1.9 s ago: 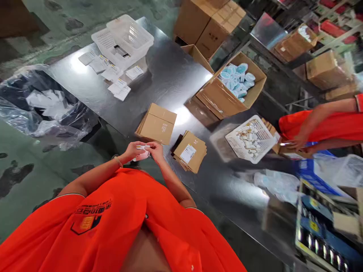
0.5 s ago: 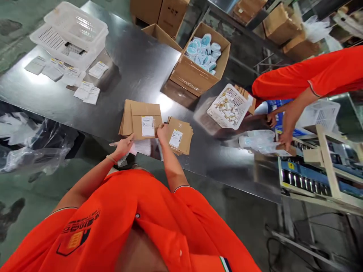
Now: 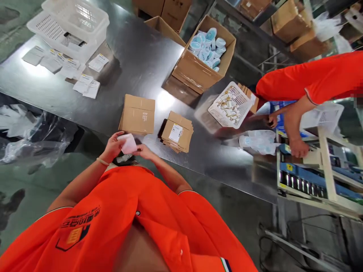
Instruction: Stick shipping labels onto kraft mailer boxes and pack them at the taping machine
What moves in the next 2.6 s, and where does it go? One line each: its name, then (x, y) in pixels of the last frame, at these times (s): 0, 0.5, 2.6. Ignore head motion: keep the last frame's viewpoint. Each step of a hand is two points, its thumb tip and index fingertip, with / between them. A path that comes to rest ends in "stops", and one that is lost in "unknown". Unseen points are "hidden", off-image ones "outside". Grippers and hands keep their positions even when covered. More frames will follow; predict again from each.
left hand: (127, 137)/(124, 134) (135, 145)/(132, 139) (121, 134)/(120, 135)
right hand: (133, 151)/(134, 148) (130, 141)/(132, 139) (132, 147)/(133, 143)

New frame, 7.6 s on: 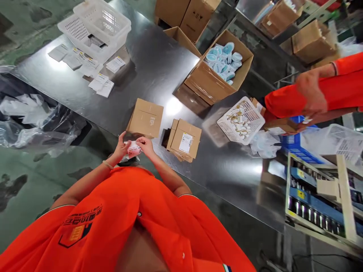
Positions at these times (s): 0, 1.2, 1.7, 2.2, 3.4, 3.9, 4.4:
strip of white shipping labels: (133, 149) (131, 145) (135, 146) (132, 149) (140, 140) (130, 142) hidden
flat kraft mailer box: (147, 119) (147, 119) (178, 126) (186, 139) (186, 139) (186, 139) hidden
flat kraft mailer box: hidden hidden (146, 118) (146, 118) (146, 118) (147, 119) (188, 133)
left hand: (132, 141)/(129, 136) (131, 139)/(131, 135) (140, 142)/(139, 140) (123, 130)/(119, 131) (142, 149)/(139, 148) (130, 134)/(132, 131) unknown
right hand: (135, 143)/(137, 142) (153, 123)/(155, 117) (191, 137)/(191, 134) (133, 149)/(135, 146) (152, 116)/(152, 115) (156, 124)/(158, 120) (189, 136)/(192, 135)

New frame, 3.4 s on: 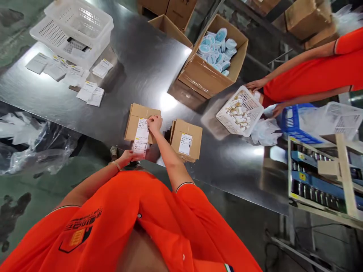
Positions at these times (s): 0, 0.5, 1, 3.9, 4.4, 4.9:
strip of white shipping labels: (140, 147) (129, 151) hidden (138, 153) (133, 158) (142, 145)
flat kraft mailer box: (143, 124) (143, 124) (187, 134) hidden hidden hidden
left hand: (142, 157)/(139, 155) (128, 143)/(129, 138) unknown
right hand: (149, 120)/(148, 120) (153, 128)/(155, 123) (190, 138)/(192, 135) (147, 153)/(149, 147) (132, 150)/(135, 149) (148, 125)/(147, 126)

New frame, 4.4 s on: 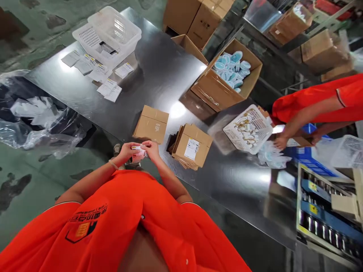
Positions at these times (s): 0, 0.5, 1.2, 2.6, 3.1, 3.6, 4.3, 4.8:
strip of white shipping labels: (138, 153) (148, 143) (136, 149) (143, 148) (148, 144) (136, 150) (146, 147) (148, 145)
flat kraft mailer box: (152, 125) (152, 125) (153, 124) (197, 145) (197, 145) (197, 145) hidden hidden
flat kraft mailer box: hidden hidden hidden (152, 124) (152, 124) (152, 124) (204, 146) (203, 147)
left hand: (142, 152)/(140, 146) (150, 150)/(147, 147) (140, 142)/(139, 137) (148, 144)/(146, 138) (151, 155)/(149, 153) (138, 146)/(139, 142) (148, 149)/(148, 141) (152, 144)/(150, 135)
right hand: (139, 145)/(142, 145) (157, 125)/(156, 126) (162, 129)/(165, 125) (145, 141)/(146, 142) (158, 122)/(158, 123) (156, 129)/(158, 124) (177, 147)/(181, 145) (151, 139)/(154, 138)

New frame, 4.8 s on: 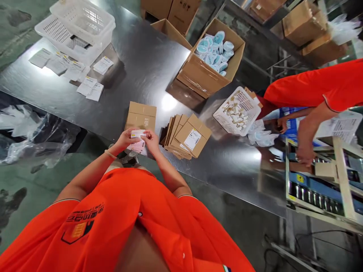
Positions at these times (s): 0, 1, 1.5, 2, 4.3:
strip of white shipping labels: (138, 142) (131, 155) (127, 147) hidden (131, 144)
flat kraft mailer box: (141, 119) (141, 119) (141, 120) (190, 127) (193, 134)
flat kraft mailer box: hidden hidden hidden (140, 120) (159, 116)
left hand: (141, 140)/(139, 132) (135, 158)/(131, 158) (128, 139)/(127, 130) unknown
right hand: (140, 136)/(144, 133) (146, 118)/(148, 112) (153, 126)/(155, 123) (194, 135)/(198, 132) (174, 125)/(174, 122)

